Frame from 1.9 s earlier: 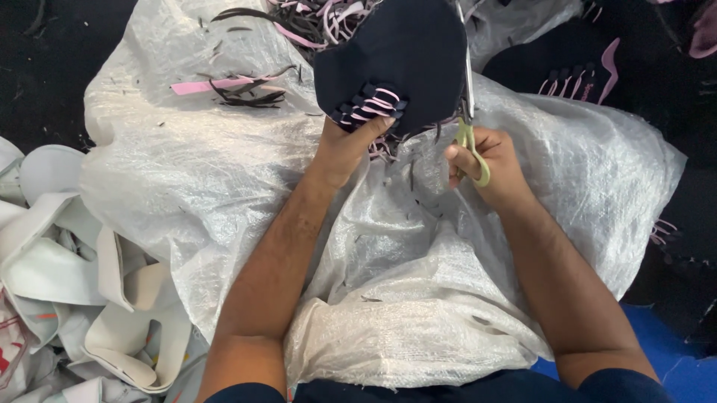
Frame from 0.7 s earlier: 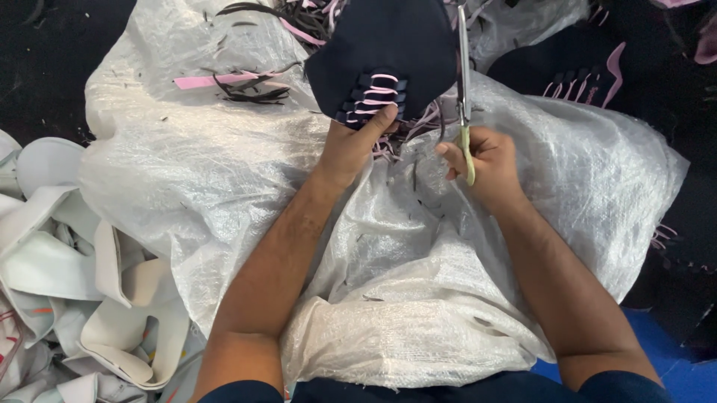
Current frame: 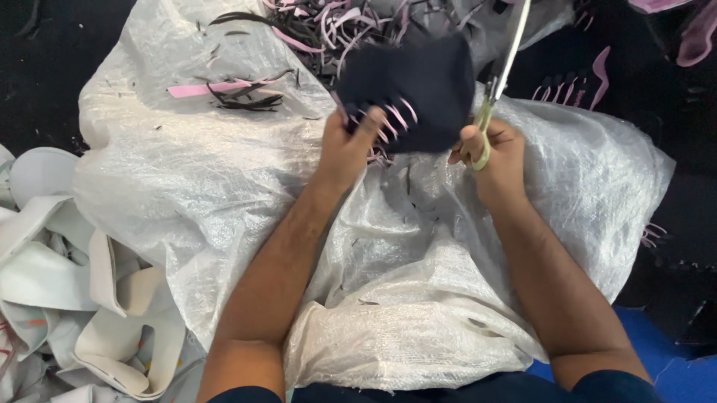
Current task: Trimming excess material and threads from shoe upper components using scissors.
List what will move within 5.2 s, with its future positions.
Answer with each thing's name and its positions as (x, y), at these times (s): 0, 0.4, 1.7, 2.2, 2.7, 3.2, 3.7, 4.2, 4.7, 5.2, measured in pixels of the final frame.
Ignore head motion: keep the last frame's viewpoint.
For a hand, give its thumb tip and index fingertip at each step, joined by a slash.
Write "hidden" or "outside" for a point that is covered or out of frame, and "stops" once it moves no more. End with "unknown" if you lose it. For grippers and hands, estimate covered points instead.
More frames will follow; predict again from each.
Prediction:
scissors with yellow-green handles: (495, 90) outside (429, 117) (430, 104) outside outside outside (471, 81) (490, 74) (397, 143)
navy shoe upper with pink lining: (406, 95) (647, 47) outside stops
navy shoe upper with pink lining: hidden hidden hidden hidden outside outside outside (424, 89) (348, 45) (318, 32)
left hand: (379, 114)/(380, 121) (374, 101)/(392, 123) (414, 161)/(406, 141) (412, 165)/(405, 144) (414, 175)/(409, 147) (413, 178)/(410, 143) (411, 124)/(402, 92) (425, 140)/(434, 115) (356, 83)/(277, 58) (290, 68)/(292, 52)
right hand: (464, 129)/(462, 143) (633, 126)/(661, 112) (449, 143)/(460, 135) (456, 136)/(458, 120) (474, 60)/(485, 57) outside outside (453, 131)/(433, 128) (448, 115)/(448, 114) (394, 190)/(414, 168)

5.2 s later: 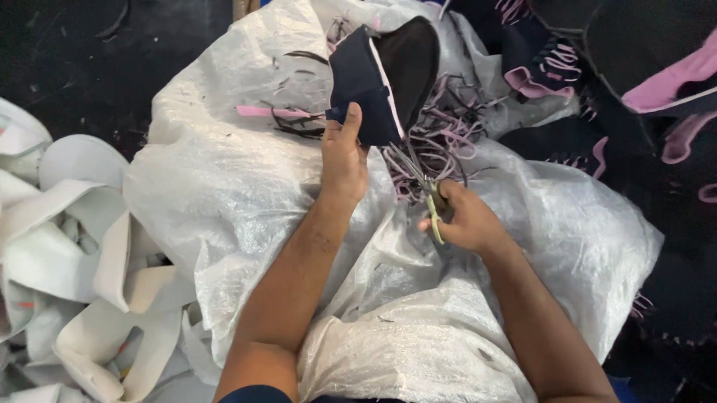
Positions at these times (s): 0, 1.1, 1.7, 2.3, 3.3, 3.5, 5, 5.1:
scissors with yellow-green handles: (426, 185) (442, 176) (446, 170) (450, 168) (444, 179) (446, 173) stops
navy shoe upper with pink lining: (383, 84) (426, 98) (438, 102) (447, 107) (437, 108) (443, 106) (453, 122) (449, 119)
left hand: (354, 107)/(355, 95) (402, 135)/(397, 128) (416, 146)/(414, 129) (422, 151)/(419, 130) (402, 134)/(401, 113) (416, 141)/(412, 112) (412, 142)/(418, 134) (411, 143)/(417, 138)
right hand: (418, 226)/(437, 209) (429, 223)/(452, 207) (429, 215)/(453, 200) (430, 214)/(448, 197) (430, 210)/(452, 209) (426, 213)/(449, 201) (429, 208)/(439, 203) (431, 200)/(441, 200)

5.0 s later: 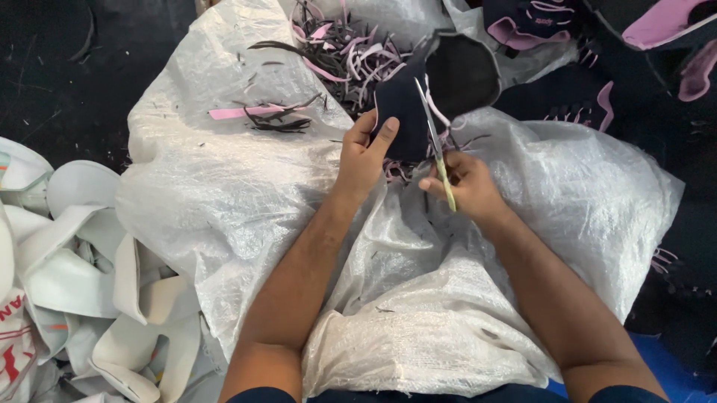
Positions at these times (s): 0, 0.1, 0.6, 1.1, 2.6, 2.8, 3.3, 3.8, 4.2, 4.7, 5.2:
scissors with yellow-green handles: (437, 148) (438, 143) (429, 155) (432, 151) (455, 121) (510, 110) (536, 102) (501, 107) (445, 146) (447, 134) (480, 116)
navy shoe upper with pink lining: (431, 94) (427, 92) (394, 79) (408, 87) (422, 102) (417, 109) (454, 148) (409, 148) (374, 150) (383, 158) (391, 151)
left hand: (393, 122)/(399, 112) (391, 123)/(398, 116) (372, 109)/(381, 101) (383, 118)/(396, 119) (395, 122)/(405, 111) (367, 109)/(385, 131) (400, 132)/(412, 122) (386, 127)/(404, 115) (336, 104)/(347, 94) (358, 112)/(368, 103) (371, 113)/(369, 86)
right hand: (421, 188)/(432, 180) (422, 180)/(434, 177) (415, 195)/(452, 182) (419, 183)/(443, 183) (435, 162)/(449, 170) (464, 135)/(473, 144) (489, 128)/(482, 119) (465, 134)/(461, 139) (466, 164)/(473, 143) (472, 153)/(472, 148) (485, 142)/(492, 139)

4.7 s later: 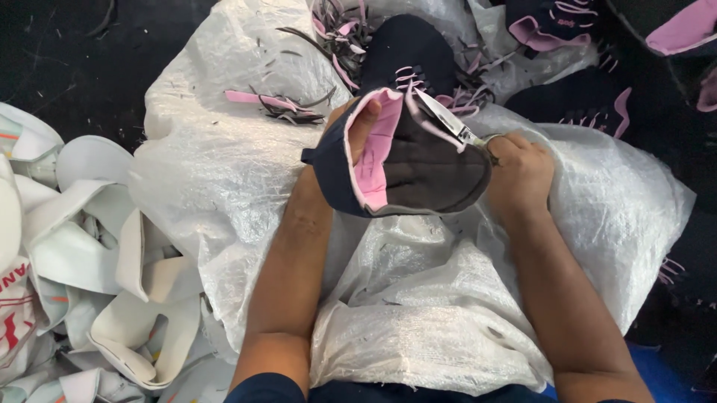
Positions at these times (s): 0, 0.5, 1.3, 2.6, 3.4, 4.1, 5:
scissors with yellow-green handles: (464, 134) (498, 117) (580, 102) (529, 101) (513, 112) (449, 132) (457, 140)
navy shoe upper with pink lining: (398, 154) (407, 148) (434, 171) (419, 189) (416, 174) (379, 135) (384, 146)
left hand: (376, 106)/(385, 99) (389, 108)/(389, 81) (416, 130)/(425, 107) (409, 148)/(417, 122) (407, 142)/(419, 113) (381, 110)/(387, 92) (362, 99)/(375, 94)
right hand: (488, 154)/(488, 150) (501, 144)/(509, 141) (520, 114)/(535, 118) (488, 128)/(500, 126) (466, 149)/(480, 140) (464, 159)/(476, 136) (458, 163)/(474, 155)

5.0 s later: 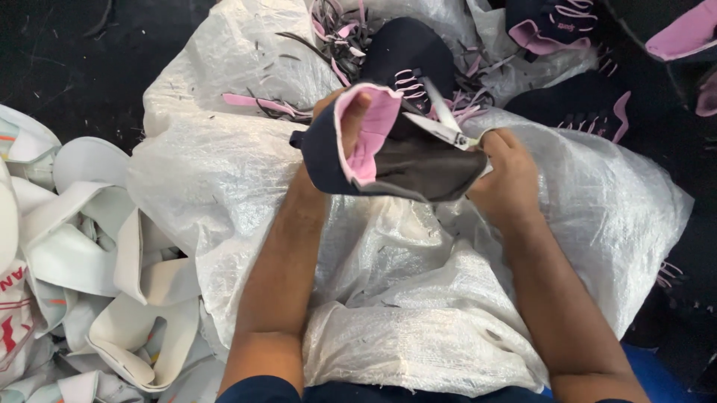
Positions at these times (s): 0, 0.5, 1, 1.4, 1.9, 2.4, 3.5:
scissors with yellow-green handles: (459, 140) (450, 140) (450, 126) (444, 140) (444, 142) (461, 138) (466, 135)
navy shoe upper with pink lining: (387, 146) (395, 153) (393, 149) (396, 152) (397, 155) (391, 167) (390, 140)
left hand: (365, 98)/(378, 93) (379, 107)/(396, 106) (380, 106)/(387, 105) (382, 105)/(397, 108) (389, 116)/(391, 112) (381, 119)/(385, 100) (366, 106)/(376, 86)
right hand: (460, 163)/(477, 155) (459, 153)/(472, 153) (458, 164)/(464, 151) (451, 169)/(467, 151) (454, 170)/(466, 155) (465, 168)/(471, 153) (474, 158)/(488, 164)

